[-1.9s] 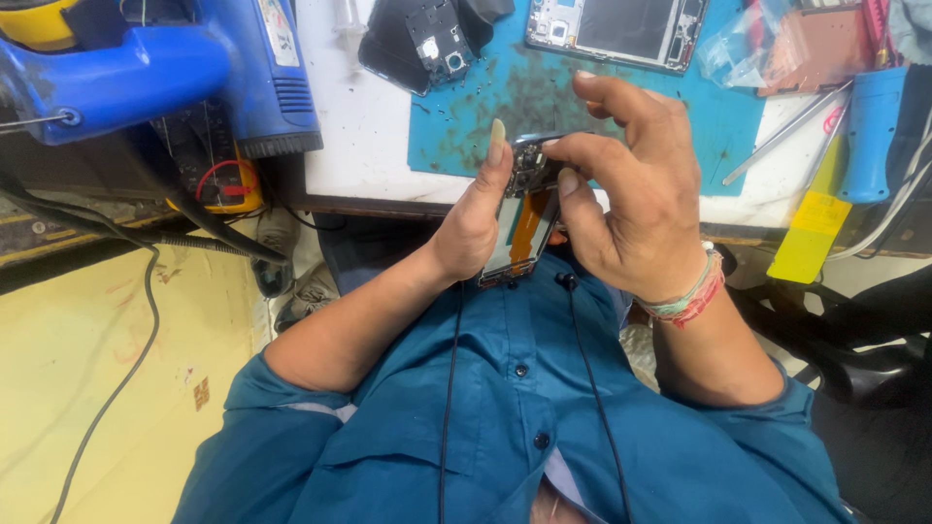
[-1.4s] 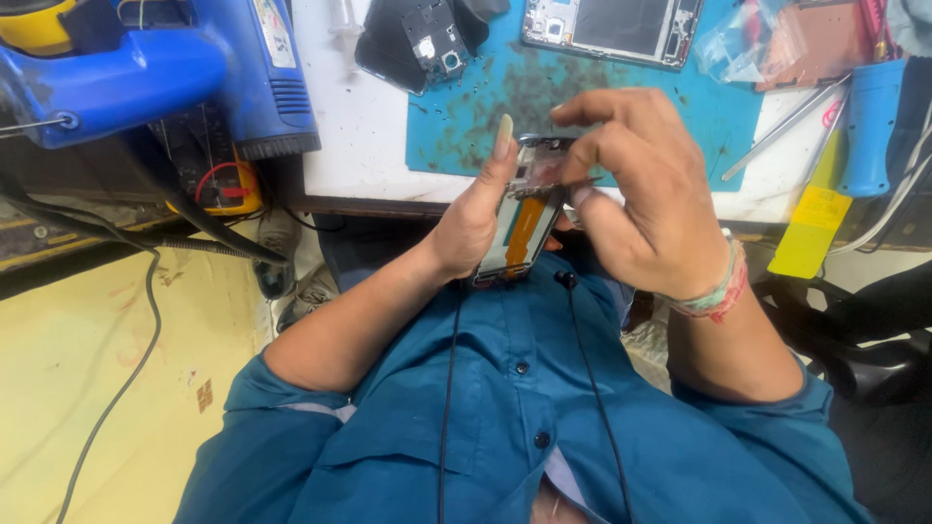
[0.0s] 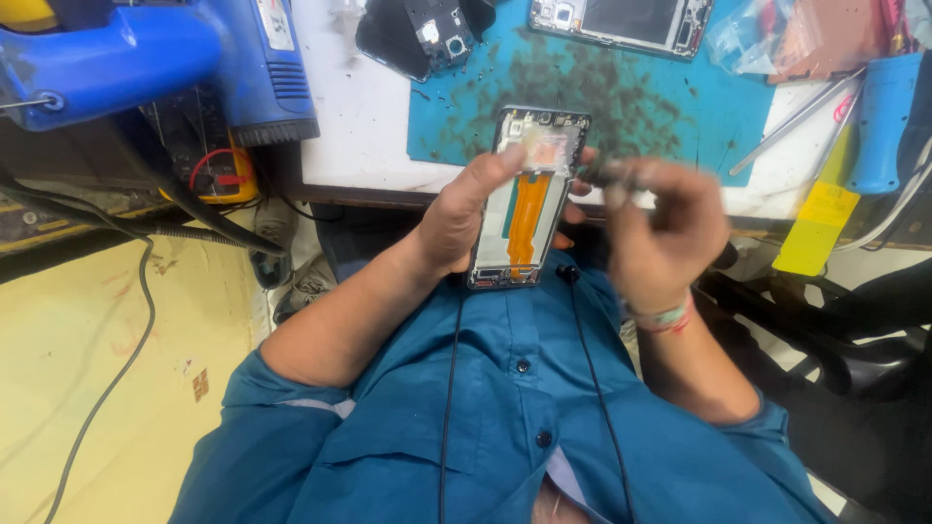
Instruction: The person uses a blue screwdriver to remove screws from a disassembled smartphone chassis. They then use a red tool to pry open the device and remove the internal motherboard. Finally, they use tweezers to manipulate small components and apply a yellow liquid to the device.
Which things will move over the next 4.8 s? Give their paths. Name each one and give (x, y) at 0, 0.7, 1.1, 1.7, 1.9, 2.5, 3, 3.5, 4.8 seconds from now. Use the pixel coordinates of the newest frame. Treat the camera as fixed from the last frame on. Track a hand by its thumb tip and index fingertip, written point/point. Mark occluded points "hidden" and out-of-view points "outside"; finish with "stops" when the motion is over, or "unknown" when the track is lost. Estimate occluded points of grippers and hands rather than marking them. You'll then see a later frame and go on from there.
smartphone chassis with orange flex cable: (526, 199) (527, 199) (534, 197) (516, 171) (498, 152) (489, 133) (518, 151) (530, 151) (540, 156)
phone motherboard: (612, 176) (603, 125) (605, 155) (604, 198) (617, 214) (659, 185) (621, 39) (561, 23) (575, 43)
small charging-port circuit board: (504, 275) (513, 276) (529, 272) (519, 252) (511, 232) (516, 207) (591, 172) (605, 160) hidden
left hand: (510, 147)/(581, 146) (486, 122)/(574, 139) (501, 132)/(572, 138) (471, 122)/(551, 95) (438, 108)/(523, 73) (439, 123)/(493, 62) (492, 201)/(476, 77) (468, 190)/(458, 77) (553, 204)/(551, 122)
right hand: (615, 184)/(645, 174) (597, 167)/(626, 105) (569, 168)/(592, 148) (566, 193)/(584, 182) (570, 222)/(592, 199) (605, 194)/(637, 168) (603, 73)/(610, 32) (606, 53)/(633, 13) (594, 161)/(607, 152)

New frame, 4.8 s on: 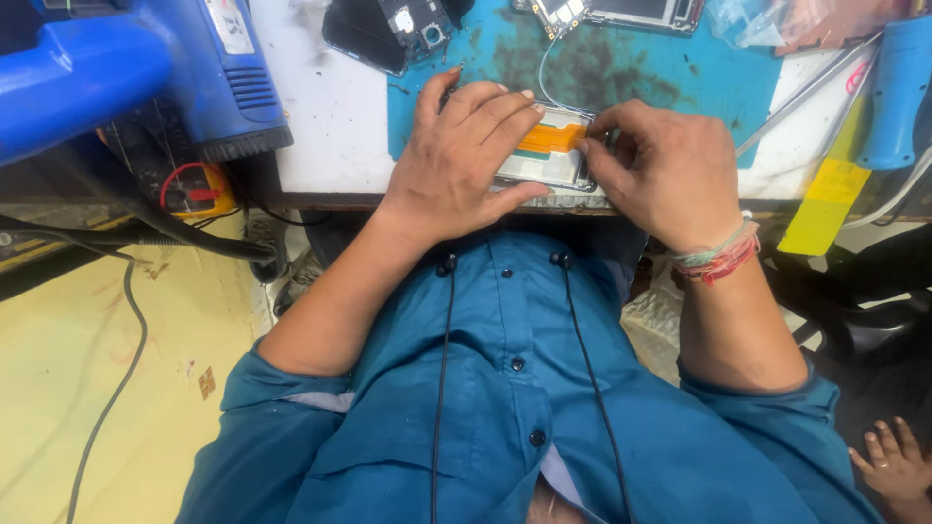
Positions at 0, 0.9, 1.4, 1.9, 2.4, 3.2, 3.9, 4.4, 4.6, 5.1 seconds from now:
right hand: (585, 145)/(599, 134) (591, 143)/(605, 132) (584, 144)/(598, 130) (611, 152)/(628, 116) (565, 186)/(581, 150) (600, 149)/(611, 139) (598, 152)/(605, 136) (601, 151)/(616, 134) (605, 149)/(622, 133) (606, 157)/(610, 140)

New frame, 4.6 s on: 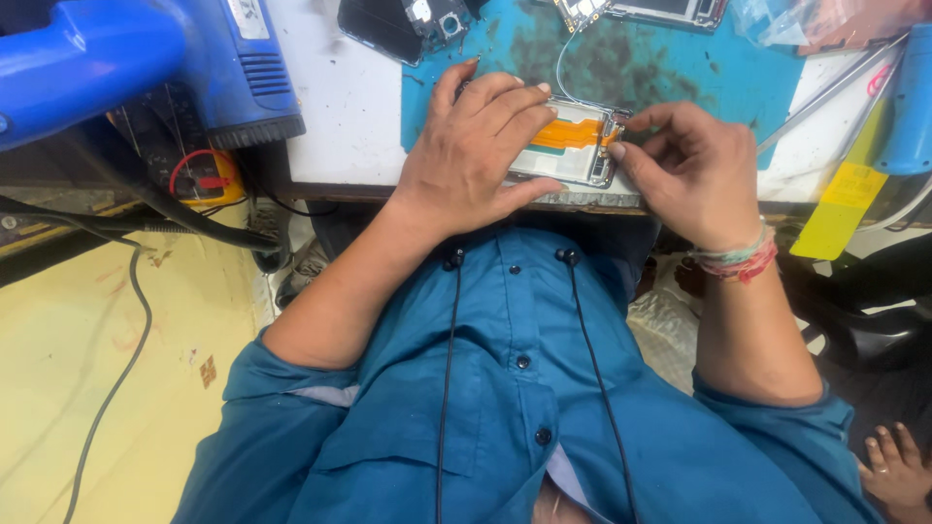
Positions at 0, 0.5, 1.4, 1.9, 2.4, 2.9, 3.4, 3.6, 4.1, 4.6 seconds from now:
right hand: (620, 145)/(638, 129) (621, 153)/(625, 136) (622, 170)/(626, 128) (630, 163)/(629, 128) (641, 169)/(630, 129) (652, 172)/(612, 144) (609, 177)/(652, 114) (622, 173)/(657, 119) (653, 140)/(694, 108) (614, 170)/(647, 128)

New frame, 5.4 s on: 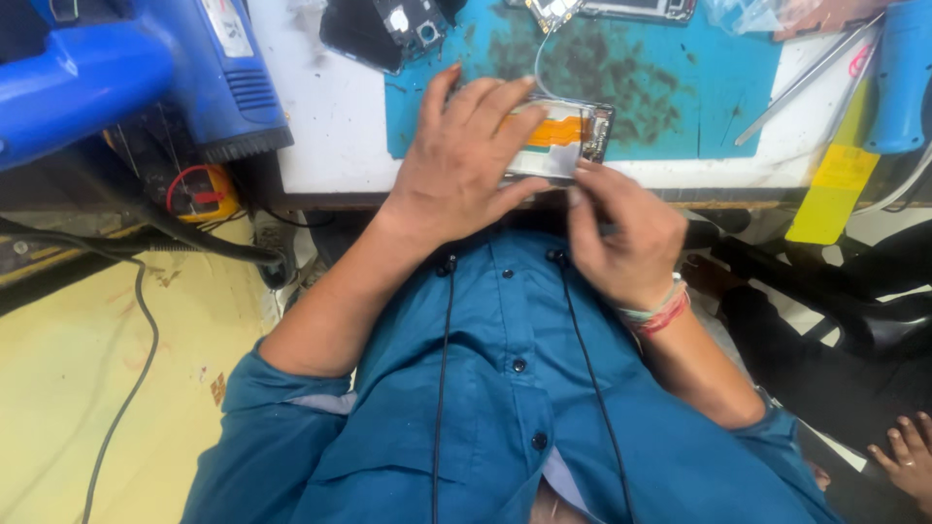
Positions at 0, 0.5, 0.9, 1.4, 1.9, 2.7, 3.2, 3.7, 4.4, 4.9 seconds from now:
metal tweezers: (808, 79) (808, 79) (808, 79) (808, 79) (808, 79) (808, 79) (808, 79) (841, 86) (685, 212) (643, 221)
left hand: (545, 189)/(542, 105) (562, 192)/(578, 123) (564, 186)/(598, 113) (565, 191)/(589, 116) (566, 192)/(604, 112) (566, 187)/(580, 120) (565, 189)/(581, 119) (568, 186)/(576, 114) stops
right hand: (578, 185)/(582, 166) (623, 175)/(630, 163) (594, 157)/(602, 151) (597, 159)/(602, 157) (583, 189)/(593, 161) (570, 208)/(577, 177) (761, 110)/(802, 104) (845, 143)/(853, 140) (662, 169)/(668, 147) (609, 183)/(627, 166)

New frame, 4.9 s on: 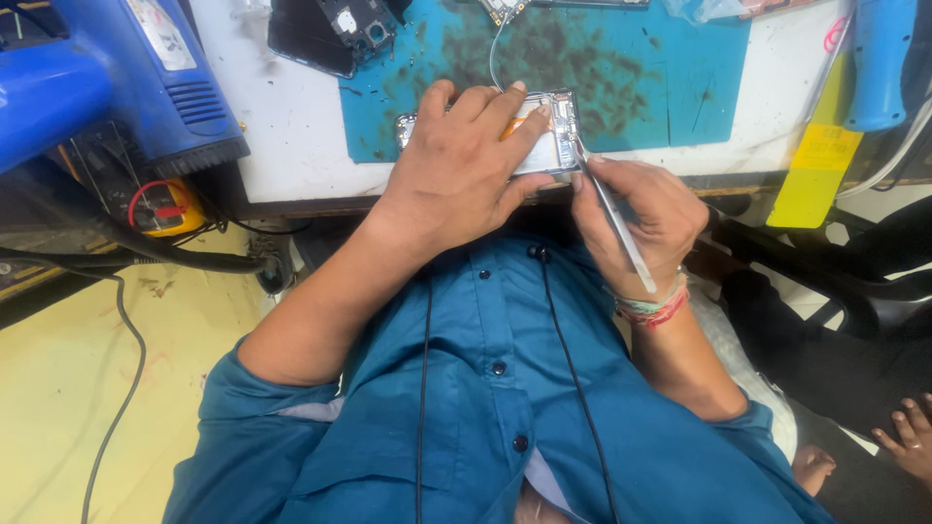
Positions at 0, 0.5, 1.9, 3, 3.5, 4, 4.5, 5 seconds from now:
small charging-port circuit board: (565, 127) (565, 127) (564, 130) (565, 70) (572, 63) (576, 4) (587, 15) (587, 15)
metal tweezers: (616, 218) (613, 220) (602, 235) (657, 180) (619, 31) (674, 76) (732, 124) (672, 140)
left hand: (544, 183)/(542, 109) (544, 183)/(542, 106) (541, 183)/(543, 108) (536, 185)/(543, 108) (517, 184)/(503, 90) (512, 187)/(497, 99) (510, 189)/(501, 108) (513, 187)/(500, 113)
right hand: (580, 180)/(596, 162) (580, 177)/(591, 161) (576, 182)/(584, 170) (649, 144)/(650, 128) (578, 70)/(603, 36) (582, 12)/outside (758, 100)/(701, 85) (634, 132)/(642, 119)

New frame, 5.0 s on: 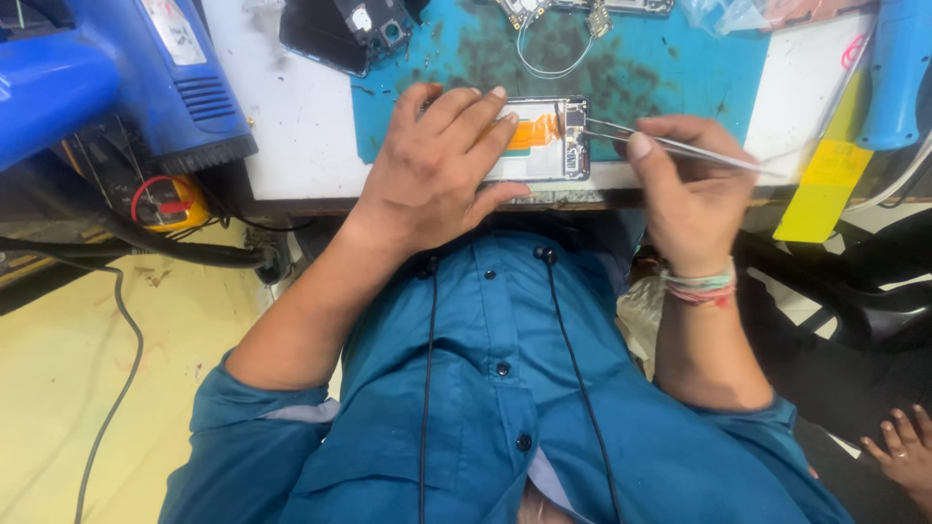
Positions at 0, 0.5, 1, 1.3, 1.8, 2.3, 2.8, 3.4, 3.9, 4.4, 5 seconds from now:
metal tweezers: (681, 148) (675, 154) (682, 148) (685, 151) (683, 161) (658, 158) (658, 165) (683, 173) (678, 158) (676, 153) (673, 144)
left hand: (519, 190)/(508, 115) (519, 192)/(508, 117) (518, 197)/(510, 121) (515, 201)/(511, 124) (515, 199)/(508, 123) (513, 197)/(507, 121) (515, 193)/(505, 116) (527, 181)/(480, 146) (526, 180)/(475, 154) stops
right hand: (642, 138)/(650, 125) (630, 140)/(638, 138) (628, 144)/(637, 131) (626, 145)/(635, 137) (623, 151)/(633, 141) (621, 152)/(621, 137) (621, 151)/(616, 140) (656, 154)/(664, 144) (648, 139)/(663, 122) (643, 136)/(656, 127) (643, 130)/(653, 124)

